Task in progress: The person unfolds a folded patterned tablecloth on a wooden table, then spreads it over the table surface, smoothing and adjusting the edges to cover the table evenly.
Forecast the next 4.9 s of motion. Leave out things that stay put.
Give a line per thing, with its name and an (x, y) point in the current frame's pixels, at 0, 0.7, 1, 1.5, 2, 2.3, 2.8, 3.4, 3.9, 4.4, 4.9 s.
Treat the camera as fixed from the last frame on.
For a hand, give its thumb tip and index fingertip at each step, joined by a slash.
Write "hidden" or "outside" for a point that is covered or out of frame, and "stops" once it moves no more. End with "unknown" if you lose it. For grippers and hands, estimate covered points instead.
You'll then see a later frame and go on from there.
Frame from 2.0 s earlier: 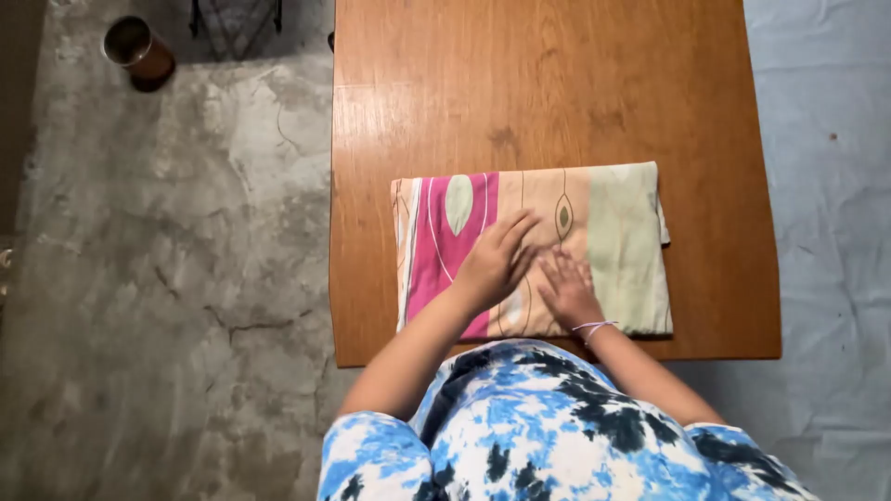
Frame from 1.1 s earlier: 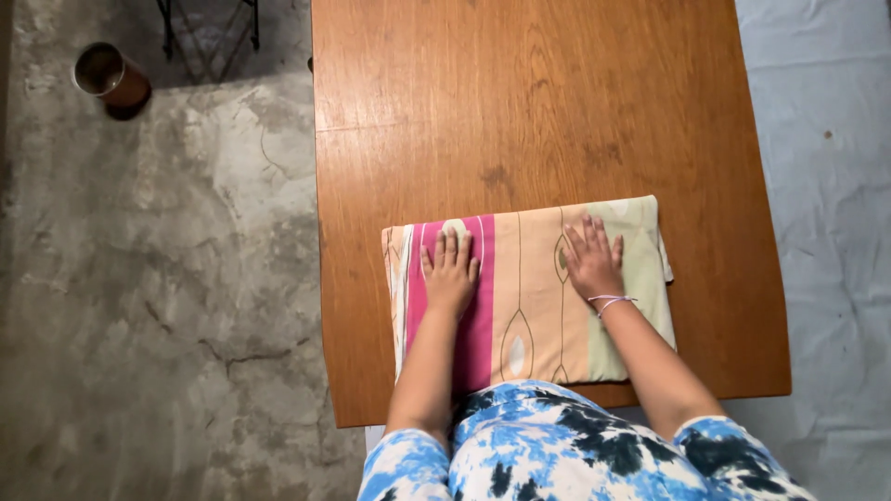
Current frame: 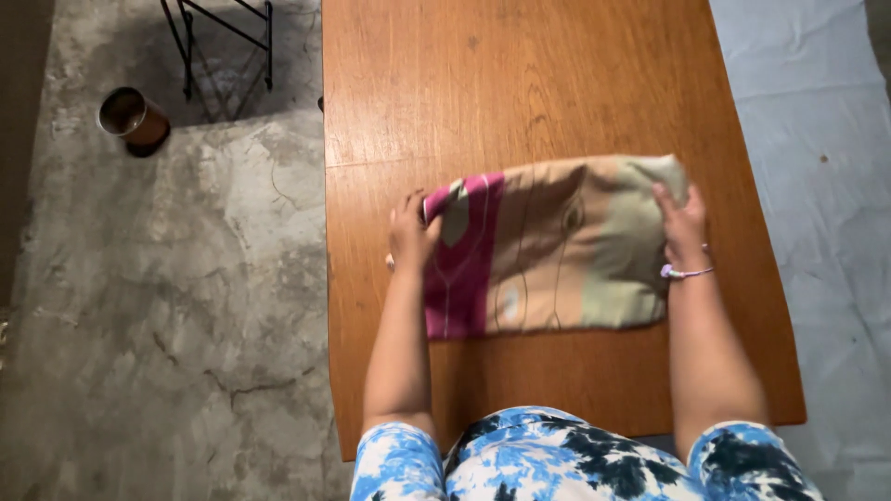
pink, peach and green patterned tablecloth: (543, 250) (528, 279) (527, 306) (529, 315) (526, 312) (526, 317) stops
left hand: (441, 220)/(429, 197) (446, 345)/(452, 332) (448, 382)/(453, 364) (449, 344)/(443, 321) (475, 335)/(480, 321) (487, 381)/(491, 358) (507, 436)/(499, 430) (499, 457)/(502, 440) (500, 459)/(502, 446) (441, 351)/(411, 323) (488, 361)/(480, 349)
right hand: (654, 184)/(669, 175) (647, 316)/(652, 297) (658, 343)/(646, 330) (565, 308)/(580, 267) (552, 402)/(542, 387) (562, 380)/(577, 382) (571, 404)/(582, 400) (573, 446)/(587, 437) (553, 450)/(562, 447) (613, 324)/(639, 301) (614, 312)/(620, 312)

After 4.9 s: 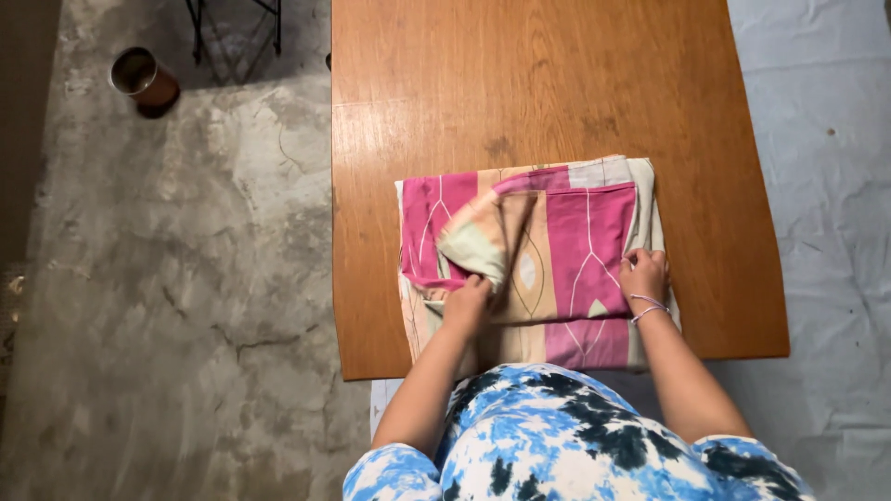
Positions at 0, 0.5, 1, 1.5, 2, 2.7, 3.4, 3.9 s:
pink, peach and green patterned tablecloth: (533, 267) (531, 268) (541, 261) (546, 223) (537, 186) (535, 190) (535, 172) (535, 172)
left hand: (495, 301)/(488, 288) (484, 302)/(497, 284) (465, 229)/(467, 202) (454, 131)/(444, 111) (448, 117)/(430, 89) (430, 152)/(424, 144) (506, 196)/(506, 170) (447, 232)/(431, 206)
right hand: (621, 258)/(628, 259) (628, 251)/(635, 253) (635, 220)/(641, 210) (641, 93)/(650, 84) (616, 109)/(635, 87) (631, 134)/(640, 128) (528, 194)/(530, 166) (586, 210)/(600, 187)

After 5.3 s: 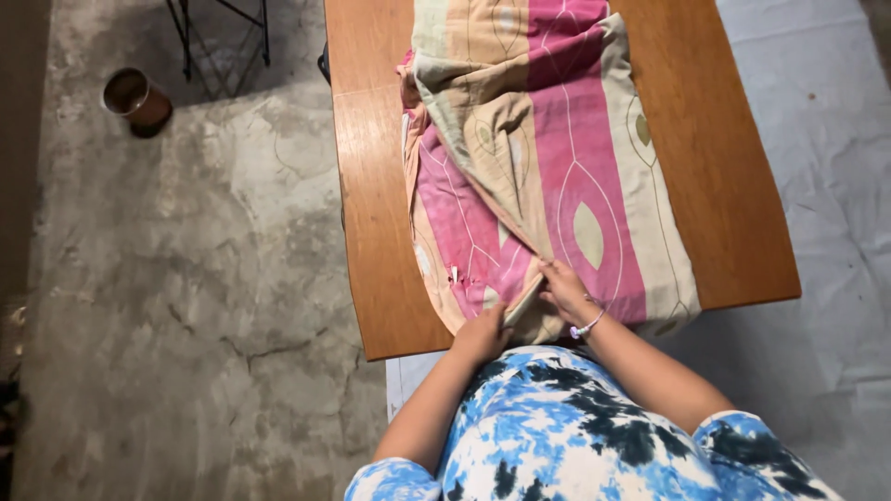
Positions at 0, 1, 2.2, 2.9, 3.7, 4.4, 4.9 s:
pink, peach and green patterned tablecloth: (540, 174) (539, 183) (541, 169) (545, 164) (542, 160) (537, 161) (526, 162)
left hand: (512, 333)/(507, 306) (507, 293)/(495, 267) (515, 260)/(510, 230) (550, 274)/(529, 238) (511, 180)/(511, 160) (426, 165)/(424, 132) (397, 167)/(384, 153)
right hand: (537, 263)/(534, 264) (547, 279)/(542, 274) (613, 242)/(609, 246) (566, 210)/(565, 212) (612, 276)/(620, 232) (675, 254)/(664, 236) (627, 235)/(627, 216)

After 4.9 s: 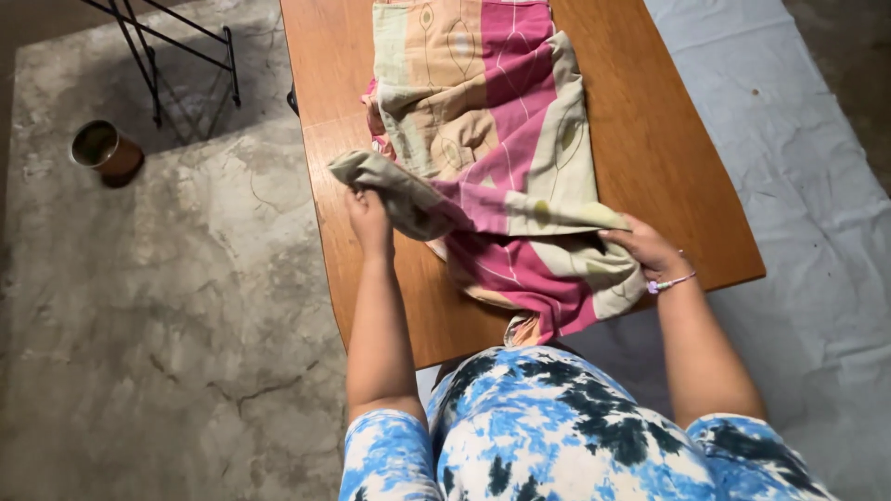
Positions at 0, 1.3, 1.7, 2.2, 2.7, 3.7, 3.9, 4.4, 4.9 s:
pink, peach and green patterned tablecloth: (494, 174) (485, 165) (480, 166) (484, 166) (496, 172) (481, 184) (481, 186) (480, 188) (482, 177)
left hand: (370, 190)/(355, 178) (476, 225)/(479, 221) (447, 217)/(448, 214) (468, 266)/(464, 252) (377, 249)/(376, 238) (399, 275)/(386, 235) (444, 295)/(430, 245) (430, 261)/(429, 240) (367, 242)/(360, 220)
right hand: (597, 233)/(596, 215) (572, 223)/(570, 211) (556, 274)/(562, 261) (610, 207)/(602, 197) (674, 195)/(660, 193) (611, 224)/(610, 184) (563, 262)/(544, 224) (540, 270)/(545, 222) (598, 209)/(593, 186)

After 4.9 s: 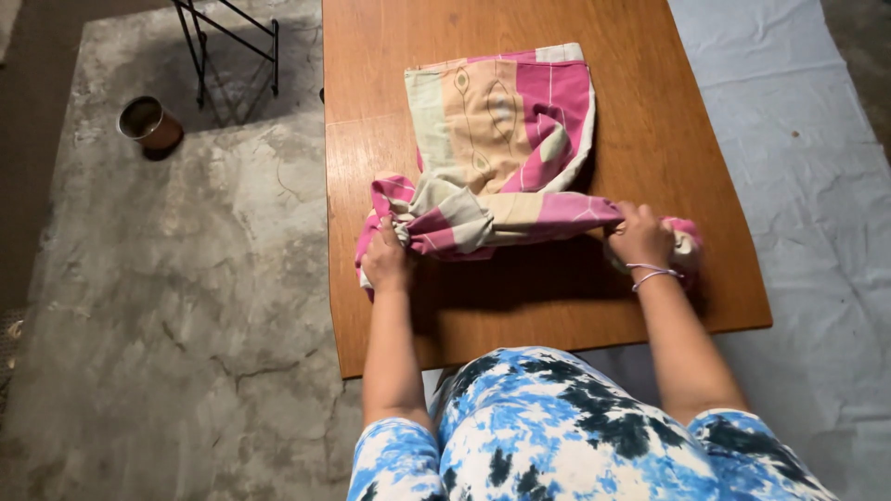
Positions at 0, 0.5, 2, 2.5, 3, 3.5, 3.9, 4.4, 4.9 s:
pink, peach and green patterned tablecloth: (510, 184) (517, 197) (534, 243) (537, 241) (540, 242) (539, 248) (541, 253) (540, 251) (540, 243)
left hand: (389, 234)/(385, 212) (334, 244)/(303, 219) (472, 236)/(453, 208) (480, 245)/(474, 247) (385, 218)/(389, 224) (409, 243)/(403, 220) (435, 210)/(425, 208) (419, 216)/(411, 216) (307, 225)/(301, 230)
right hand: (622, 230)/(620, 206) (712, 215)/(728, 190) (571, 217)/(589, 195) (586, 218)/(588, 215) (706, 193)/(699, 189) (695, 193)/(698, 180) (617, 221)/(641, 207) (670, 193)/(680, 190) (765, 171)/(787, 175)

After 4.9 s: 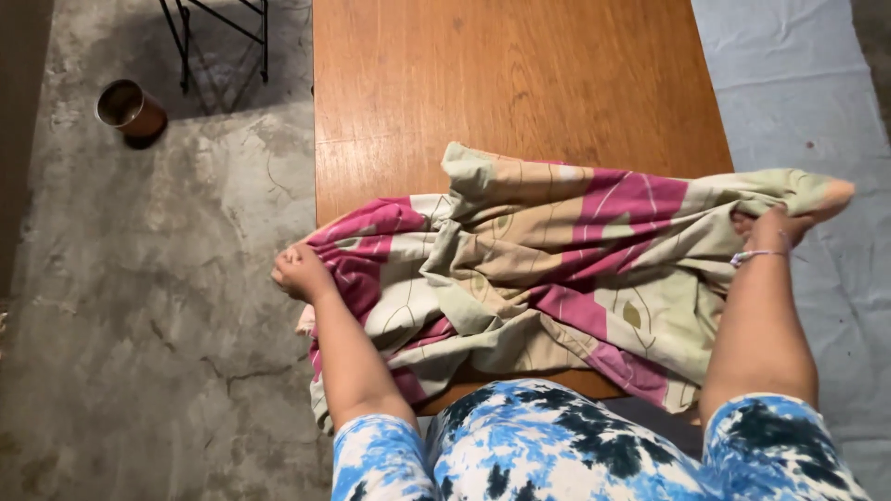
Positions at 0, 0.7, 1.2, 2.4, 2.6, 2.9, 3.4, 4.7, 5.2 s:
pink, peach and green patterned tablecloth: (543, 276) (545, 281) (551, 291) (541, 270) (537, 266) (537, 274) (537, 276) (501, 310) (501, 306)
left hand: (296, 249)/(289, 254) (441, 252)/(443, 207) (415, 220)/(408, 217) (397, 239)/(382, 222) (357, 242)/(345, 229) (423, 263)/(416, 247) (456, 292)/(461, 275) (435, 331)/(438, 305) (383, 288)/(376, 267)
right hand: (787, 206)/(809, 211) (576, 248)/(578, 209) (624, 222)/(626, 222) (551, 206)/(552, 206) (619, 165)/(622, 162) (563, 205)/(575, 182) (495, 238)/(492, 238) (419, 356)/(452, 310) (466, 316)/(455, 297)

